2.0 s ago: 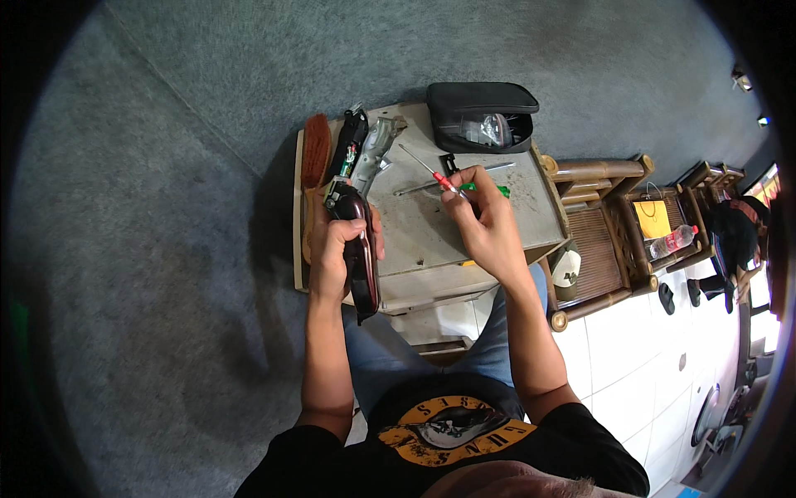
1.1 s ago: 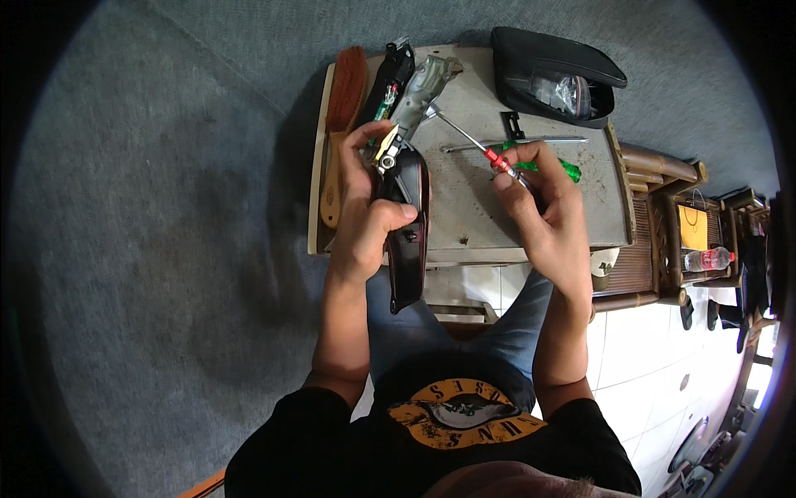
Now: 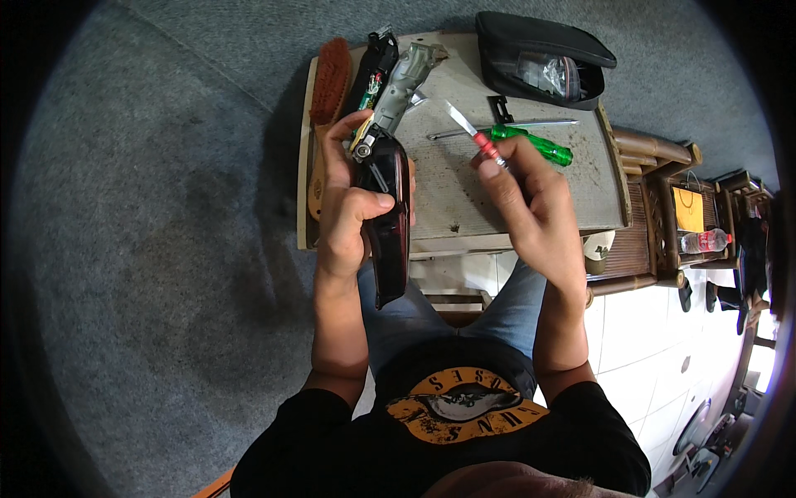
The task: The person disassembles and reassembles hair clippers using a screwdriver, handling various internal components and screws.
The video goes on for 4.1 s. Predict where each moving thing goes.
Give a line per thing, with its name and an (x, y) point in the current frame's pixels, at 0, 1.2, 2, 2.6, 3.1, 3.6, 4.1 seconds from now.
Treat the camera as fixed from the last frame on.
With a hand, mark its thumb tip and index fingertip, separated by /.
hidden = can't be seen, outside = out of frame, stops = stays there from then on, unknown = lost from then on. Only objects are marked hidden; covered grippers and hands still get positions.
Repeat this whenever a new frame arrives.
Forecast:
screwdriver with clear handle and red collar: (485, 146) (531, 131) (520, 139) (514, 140) (477, 172) (478, 174) (482, 178)
left hand: (379, 198)/(368, 111) (366, 189)/(352, 112) (381, 192)/(363, 109) (381, 192)/(367, 109) (390, 205)/(376, 115) (397, 209)/(390, 122) (400, 207)/(391, 120)
right hand: (485, 165)/(489, 169) (509, 149)/(513, 160) (500, 155)/(509, 169) (495, 158)/(502, 165) (491, 181)/(487, 166) (488, 186)/(486, 171) (496, 192)/(493, 169)

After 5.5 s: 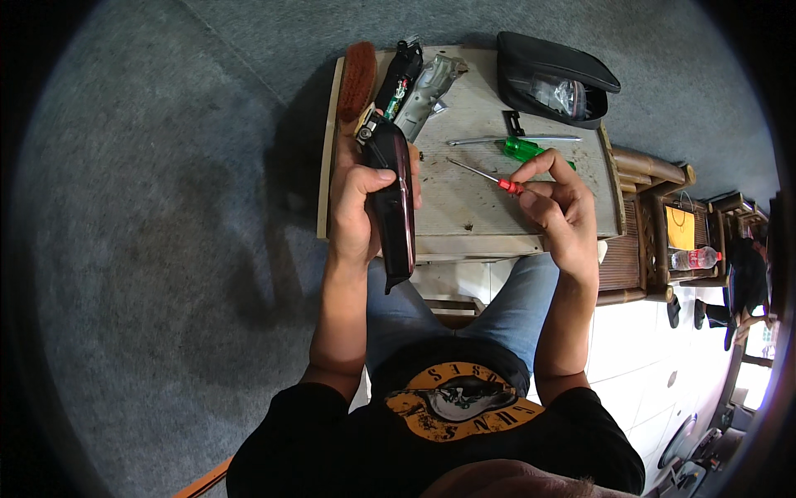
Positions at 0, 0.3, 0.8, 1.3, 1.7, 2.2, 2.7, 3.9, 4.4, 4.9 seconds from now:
burgundy and black hair clipper: (392, 202) (405, 207) (415, 205) (418, 205) (416, 204) (392, 203) (409, 208) (421, 211) stops
left hand: (384, 170)/(386, 112) (427, 189)/(412, 136) (446, 204)/(432, 142) (471, 203)/(434, 140) (462, 190)/(427, 135) (355, 149)/(421, 133) (399, 156)/(433, 144) (423, 162)/(435, 135) stops
right hand: (528, 200)/(517, 180) (514, 201)/(505, 182) (513, 206)/(502, 190) (515, 205)/(503, 189) (515, 202)/(506, 186) (514, 202)/(504, 187) (516, 197)/(508, 180) (506, 205)/(500, 184) (514, 190)/(528, 175) (521, 185)/(533, 167)

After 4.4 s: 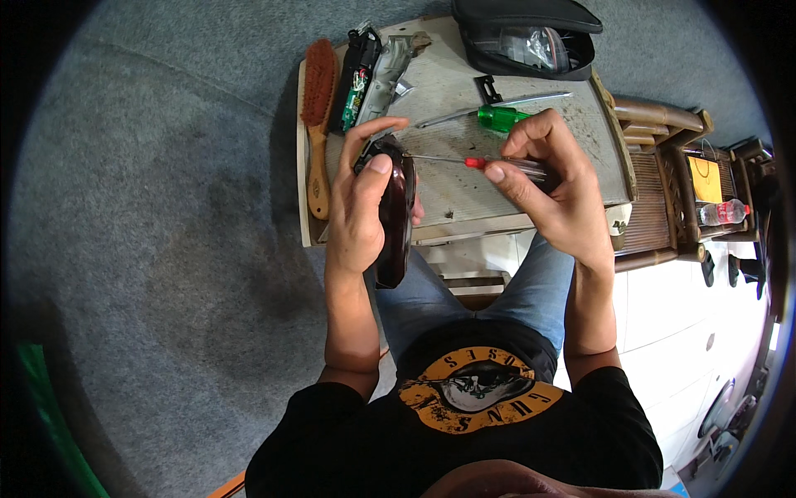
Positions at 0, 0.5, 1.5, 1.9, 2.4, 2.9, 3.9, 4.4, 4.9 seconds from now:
screwdriver with clear handle and red collar: (479, 163) (478, 156) (477, 156) (477, 156) (472, 146) (471, 150) (474, 154) stops
left hand: (383, 155)/(403, 121) (379, 153)/(402, 122) (378, 151)/(401, 121) (376, 152)/(400, 120) (370, 149)/(394, 118) (369, 150)/(392, 118) (410, 171)/(397, 120) (414, 181)/(395, 120) (413, 182)/(395, 120)
right hand: (491, 167)/(507, 146) (497, 161)/(510, 137) (494, 159)/(510, 123) (502, 148)/(508, 120) (498, 153)/(506, 118) (495, 167)/(506, 145) (499, 169)/(514, 152) (496, 170)/(517, 152) (493, 175)/(515, 160)

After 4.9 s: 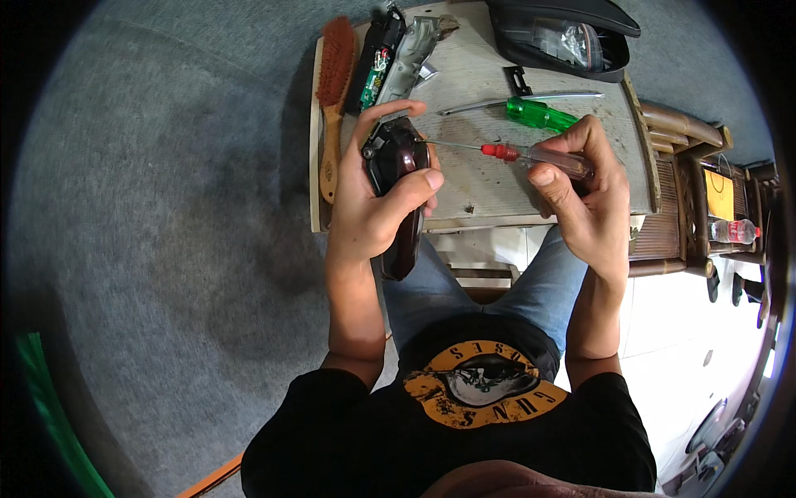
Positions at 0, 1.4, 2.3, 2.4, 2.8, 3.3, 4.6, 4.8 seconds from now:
burgundy and black hair clipper: (402, 194) (399, 192) (401, 193) (401, 193) (399, 192) (377, 189) (401, 200) (400, 201)
left hand: (436, 172)/(420, 105) (431, 162)/(417, 103) (436, 164)/(422, 104) (435, 166)/(423, 103) (433, 163)/(421, 103) (344, 130)/(387, 95) (404, 153)/(416, 98) (413, 159)/(418, 98)
right hand: (521, 172)/(543, 158) (512, 162)/(545, 151) (517, 169)/(538, 152) (515, 169)/(538, 152) (523, 155)/(538, 160) (530, 154)/(527, 132) (511, 177)/(522, 153) (510, 174)/(521, 158)

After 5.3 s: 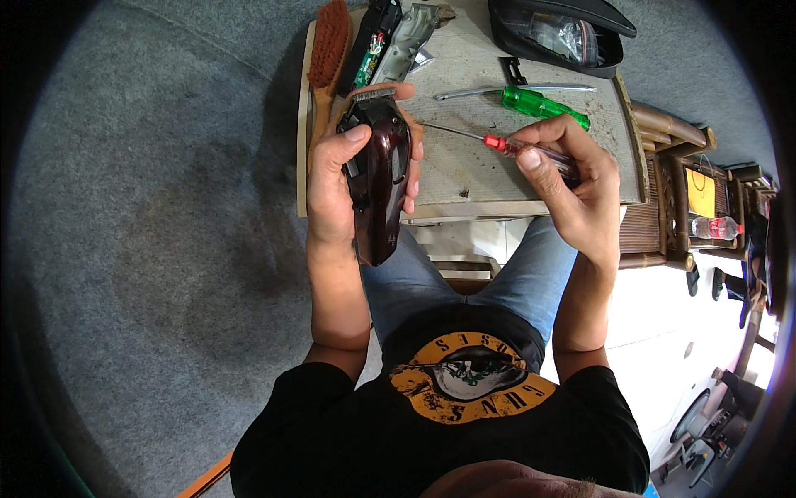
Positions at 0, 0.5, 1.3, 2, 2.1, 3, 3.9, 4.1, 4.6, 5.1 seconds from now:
burgundy and black hair clipper: (379, 174) (395, 181) (381, 174) (383, 174) (383, 174) (386, 175) (387, 176) (387, 176) (388, 175) (375, 173)
left hand: (357, 128)/(407, 85) (385, 137)/(429, 107) (342, 111)/(403, 98) (345, 109)/(406, 98) (347, 109)/(406, 98) (354, 111)/(408, 100) (361, 115)/(409, 101) (359, 115)/(410, 101) (361, 114)/(410, 101) (324, 107)/(397, 90)

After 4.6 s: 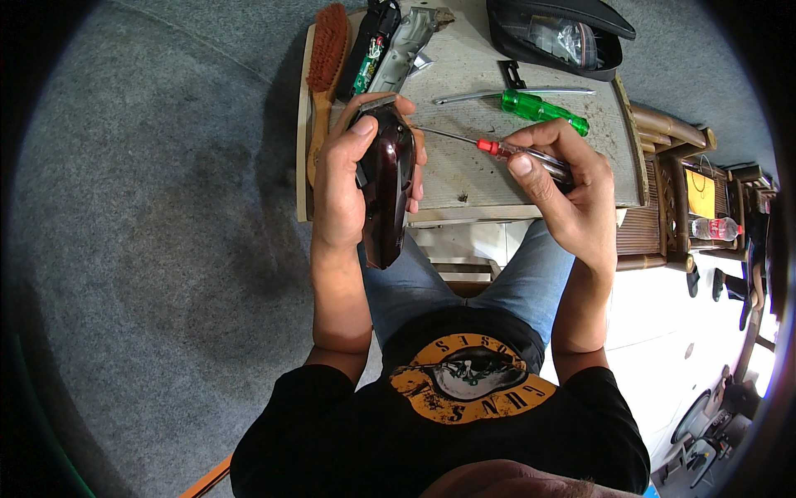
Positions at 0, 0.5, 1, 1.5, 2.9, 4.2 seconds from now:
burgundy and black hair clipper: (387, 181) (374, 178) (385, 169) (375, 166) (386, 177) (395, 174)
screwdriver with clear handle and red collar: (490, 147) (493, 143) (492, 137) (521, 104) (518, 119) (514, 146)
left hand: (360, 120)/(409, 107) (323, 113)/(395, 95) (327, 104)/(400, 88) (316, 103)/(390, 102) (407, 117)/(398, 104) (449, 153)/(425, 116)
right hand: (506, 161)/(511, 147) (509, 158)/(514, 146) (510, 147)/(512, 141) (535, 120)/(528, 104) (537, 135)/(536, 116) (536, 126)/(530, 128)

